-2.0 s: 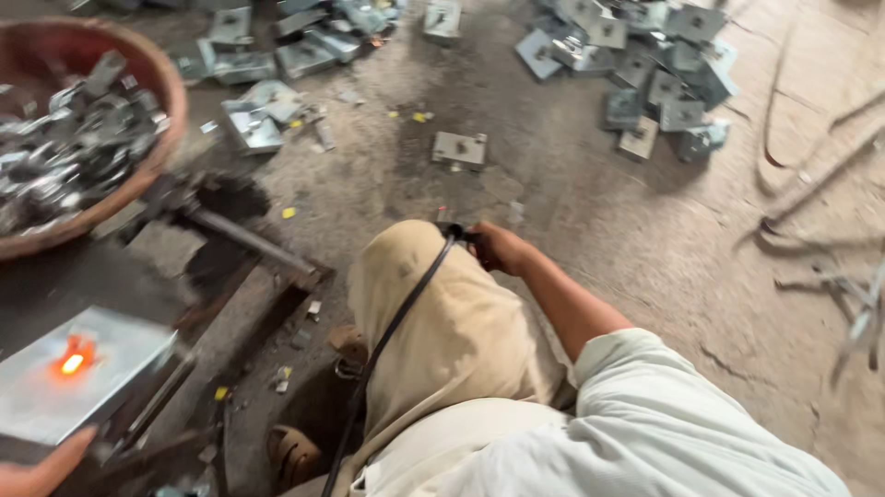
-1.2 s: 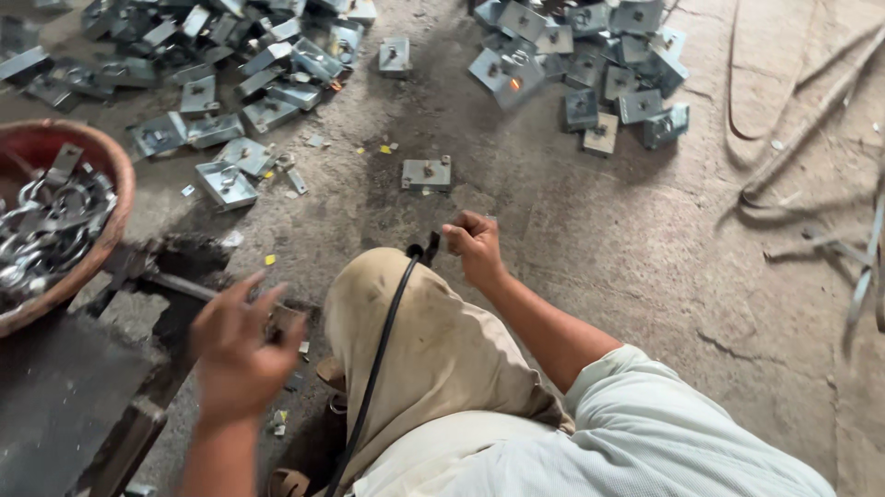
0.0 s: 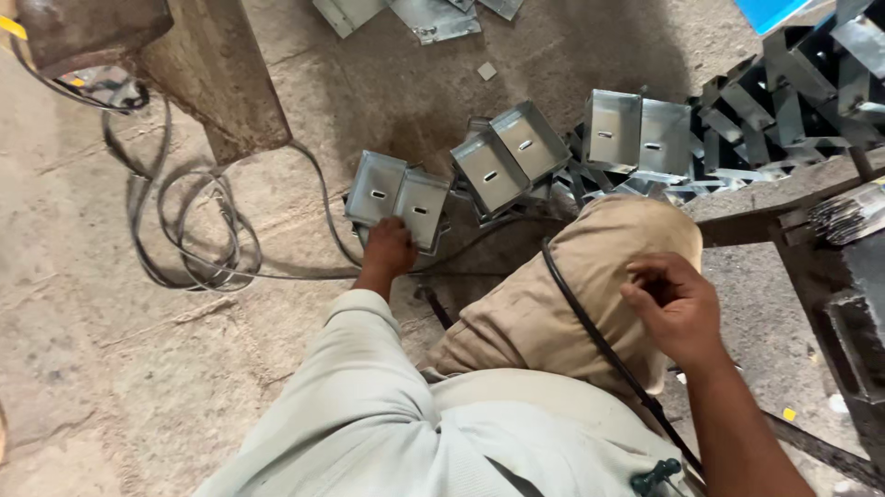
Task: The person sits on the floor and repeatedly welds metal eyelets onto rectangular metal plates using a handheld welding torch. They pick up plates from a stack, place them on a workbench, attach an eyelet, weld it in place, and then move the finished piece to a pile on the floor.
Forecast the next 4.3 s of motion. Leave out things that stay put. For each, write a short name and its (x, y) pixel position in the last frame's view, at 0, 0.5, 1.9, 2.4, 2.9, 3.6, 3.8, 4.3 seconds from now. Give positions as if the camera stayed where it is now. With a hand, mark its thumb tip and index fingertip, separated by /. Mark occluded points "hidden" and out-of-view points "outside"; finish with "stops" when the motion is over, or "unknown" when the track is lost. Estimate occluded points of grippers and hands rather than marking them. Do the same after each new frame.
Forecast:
slotted rectangular metal tray plate: (422, 207) (424, 193) outside (854, 436) (854, 448) (873, 423) (858, 398) (875, 401)
left hand: (417, 245)/(409, 240) (434, 218)/(426, 216) (879, 350)/(884, 350) outside outside outside outside outside
right hand: (628, 289)/(635, 272) (670, 319)/(675, 302) (882, 459)/outside (867, 495)/(877, 473) outside outside (858, 472)/(875, 470) (876, 465)/(874, 460)

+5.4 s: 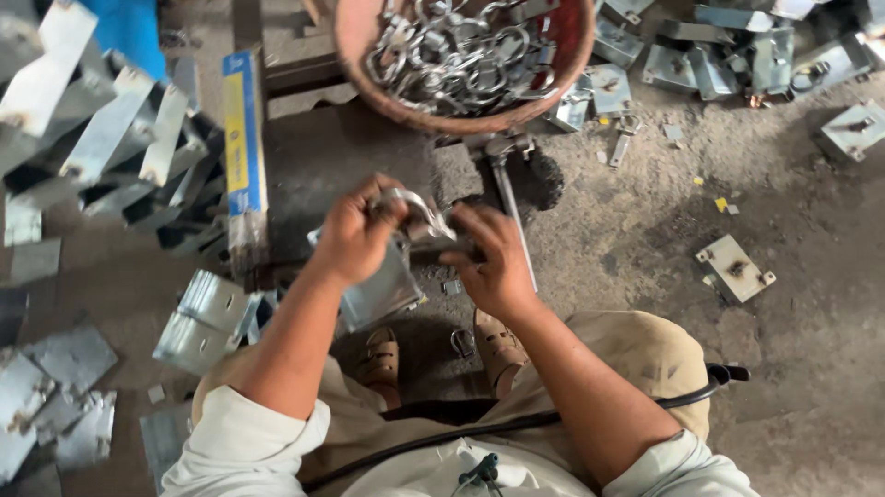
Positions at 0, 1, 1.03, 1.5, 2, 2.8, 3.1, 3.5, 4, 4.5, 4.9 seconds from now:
slotted rectangular metal tray plate: (376, 283) (373, 261) (373, 260) (384, 262) (389, 262) (397, 235) (388, 241) (332, 254) (362, 209) (369, 204) (377, 192)
metal ring eyelet with tab: (415, 214) (363, 230) (364, 229) (374, 226) (385, 226) (390, 214) (382, 222) (306, 197) (366, 202) (369, 193) (377, 180)
steel-handled hammer: (506, 193) (516, 175) (516, 174) (476, 195) (487, 250) (453, 257) (461, 239) (498, 226) (519, 197) (520, 212) (520, 212)
left hand: (406, 201)/(408, 201) (357, 202)/(355, 202) (360, 203)/(357, 203) (374, 200)/(357, 209) (378, 197)/(367, 204) (370, 199)/(365, 189) (362, 203)/(357, 194) (326, 241)/(318, 249) (370, 215)/(361, 193) (372, 184)/(356, 176) (361, 175)/(360, 169)
right hand: (452, 255)/(467, 219) (526, 237)/(538, 201) (528, 235)/(538, 200) (500, 269)/(504, 249) (502, 340)/(502, 311) (485, 311)/(492, 299) (490, 302)/(500, 277) (532, 268)/(545, 239) (543, 254)/(552, 223) (558, 270)/(583, 229) (712, 341)/(721, 350)

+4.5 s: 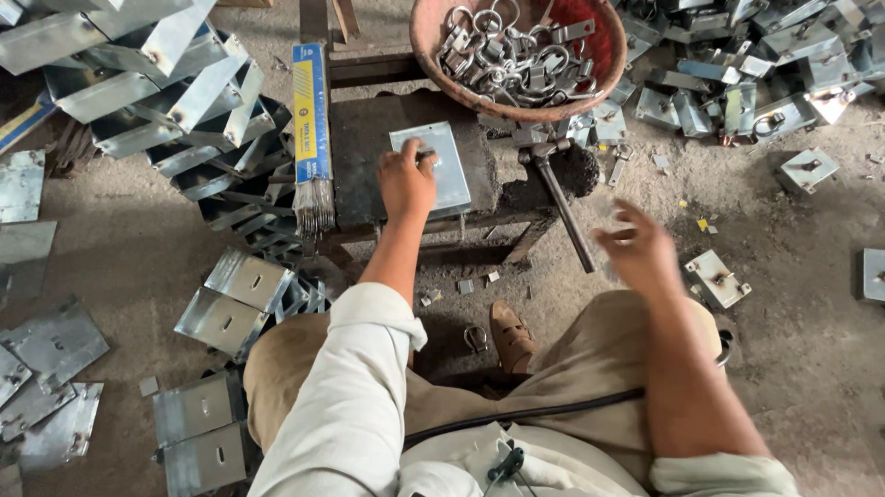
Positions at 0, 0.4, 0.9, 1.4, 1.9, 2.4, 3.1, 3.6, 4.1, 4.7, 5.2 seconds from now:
metal ring eyelet with tab: (429, 162) (437, 150) (437, 145) (438, 150) (436, 148) hidden hidden hidden (432, 147) (422, 152) (419, 180)
black welding torch with cable: (725, 340) (730, 337) (761, 213) (557, 183) (508, 184) (503, 183) (500, 184) (520, 169) (526, 178) (524, 191) (560, 194)
left hand: (433, 153)/(420, 144) (424, 145)/(425, 138) (422, 144)/(428, 137) (425, 145)/(426, 142) (424, 143)/(419, 141) (430, 142)/(424, 142) (423, 142)/(419, 137) (425, 143)/(418, 140) (422, 140)/(418, 139) (469, 200)/(397, 173) (378, 215)/(448, 200)
right hand: (597, 235)/(619, 201) (722, 309)/(727, 321) (751, 244)/(767, 211) (570, 190)/(566, 183) (490, 212)/(508, 192) (484, 212)/(497, 192) (478, 215)/(494, 190) (504, 199)/(516, 180) (512, 193)/(519, 179) (517, 201)/(526, 187) (550, 204)/(554, 192)

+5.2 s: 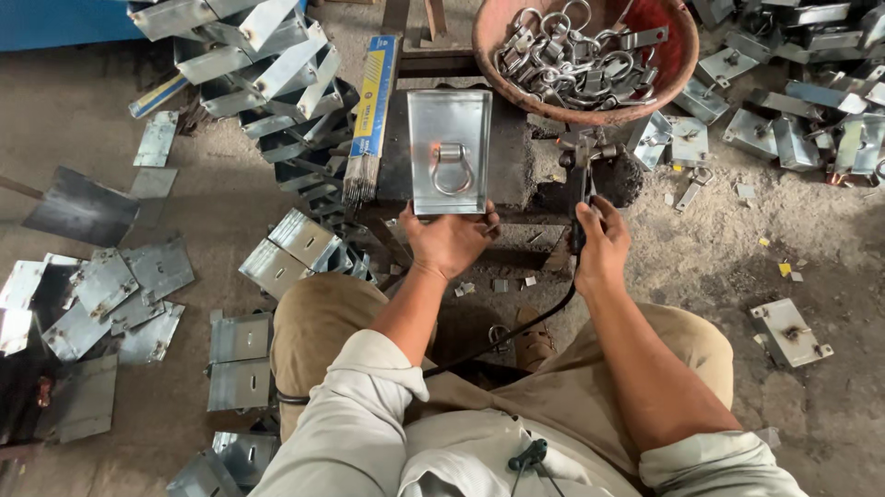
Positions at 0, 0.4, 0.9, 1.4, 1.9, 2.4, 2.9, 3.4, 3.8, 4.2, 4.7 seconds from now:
slotted rectangular metal tray plate: (449, 152) (463, 151) (470, 131) (449, 156) (453, 149) (459, 152) (464, 160) (464, 161) (459, 167) (423, 129) (448, 131)
metal ring eyelet with tab: (451, 167) (466, 166) (477, 141) (474, 164) (478, 157) (480, 160) (487, 163) (487, 166) (481, 163) (424, 143) (442, 145)
steel-handled hammer: (595, 163) (595, 163) (595, 163) (595, 163) (595, 163) (584, 182) (502, 163) (523, 153) (591, 181) (597, 183) (608, 183)
black welding torch with cable: (579, 191) (582, 197) (611, 203) (754, 351) (749, 343) (749, 343) (749, 343) (749, 343) (749, 343) (749, 343) (764, 360)
left hand: (409, 197)/(476, 189) (424, 197)/(495, 192) (432, 164)/(438, 147) (439, 178)/(457, 73) (433, 173)/(447, 85) (440, 175)/(449, 91) (447, 177)/(447, 100) (452, 180)/(452, 90) (452, 177)/(465, 121) (374, 168)/(447, 162) (403, 170)/(455, 169)
right hand: (582, 206)/(592, 195) (584, 213)/(590, 202) (633, 214)/(624, 213) (789, 351)/(748, 342) (735, 273)/(762, 263) (596, 229)/(603, 198) (537, 203)/(536, 162) (548, 208)/(551, 170) (608, 236)/(601, 201) (600, 230)/(609, 205) (743, 313)/(741, 343)

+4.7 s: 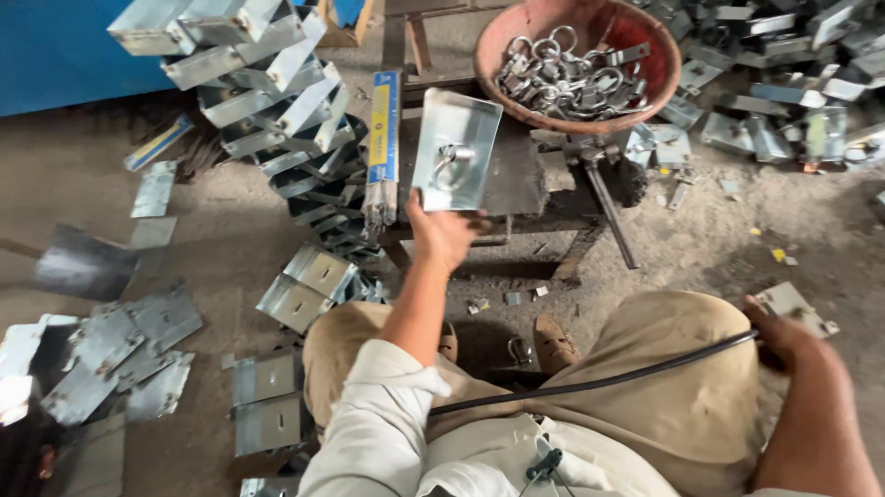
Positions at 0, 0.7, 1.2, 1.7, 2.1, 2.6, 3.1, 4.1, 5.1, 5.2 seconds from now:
slotted rectangular metal tray plate: (455, 152) (484, 189) (489, 179) (492, 178) (488, 177) (485, 177) (489, 179) (477, 179) (472, 173) (472, 173)
metal ring eyelet with tab: (451, 164) (486, 183) (493, 173) (495, 173) hidden hidden hidden (487, 173) (471, 166) (471, 166)
black welding torch with cable: (765, 338) (662, 157) (529, 193) (524, 194) (520, 196) (523, 203) (525, 201) (527, 179) (471, 198) (471, 196)
left hand: (417, 190)/(463, 186) (443, 233)/(431, 170) (445, 228)/(432, 165) (445, 229)/(433, 165) (441, 227)/(429, 162) (438, 227)/(428, 166) (441, 229)/(430, 168) (438, 230)/(422, 161) (384, 199)/(374, 200) (384, 200)/(374, 202)
right hand: (739, 298)/(741, 327) (689, 161)/(651, 158) (513, 219)/(529, 202) (514, 219)/(524, 205) (505, 223)/(521, 204) (504, 223)/(520, 199) (508, 226)/(522, 204) (521, 209)/(529, 189) (499, 232)/(498, 208) (500, 229)/(500, 206)

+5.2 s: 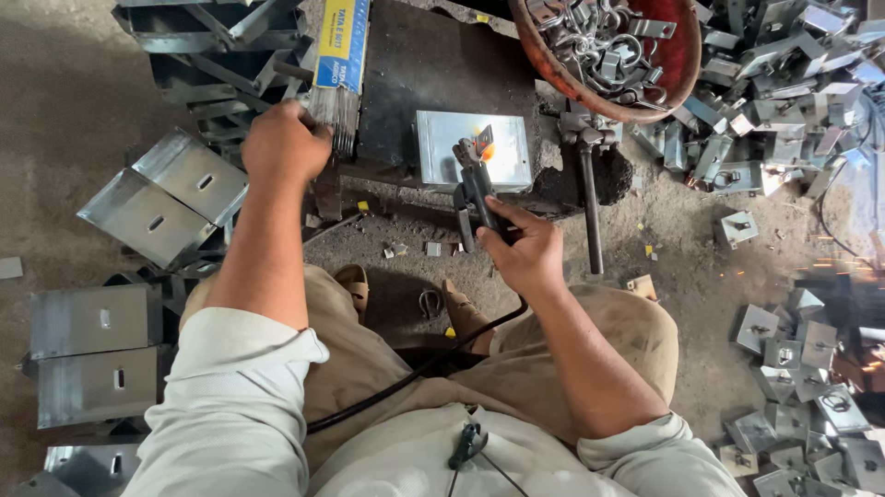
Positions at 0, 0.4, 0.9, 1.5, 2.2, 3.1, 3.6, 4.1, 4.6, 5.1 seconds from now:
black welding torch with cable: (476, 191) (483, 192) (485, 184) (482, 182) (674, 170) (597, 299) (607, 303) (579, 328) stops
thin welding rod: hidden hidden hidden hidden (340, 170) (355, 363) (448, 279) (483, 343) (494, 353) (501, 344)
left hand: (327, 131)/(308, 127) (323, 142)/(303, 139) (317, 150)/(308, 128) (321, 197)/(329, 187) (340, 233)/(349, 228) (336, 281)/(353, 285) (402, 329)/(408, 307) (443, 358)/(444, 345) (457, 368)/(457, 357) (452, 362)/(455, 350)
right hand: (484, 233)/(489, 202) (485, 223)/(492, 191) (489, 220)/(497, 188) (488, 217)/(495, 187) (665, 208)/(645, 168) (585, 307)/(618, 282) (582, 320)/(618, 291) (559, 349)/(568, 332) (560, 361)/(570, 345) (556, 354)/(574, 319)

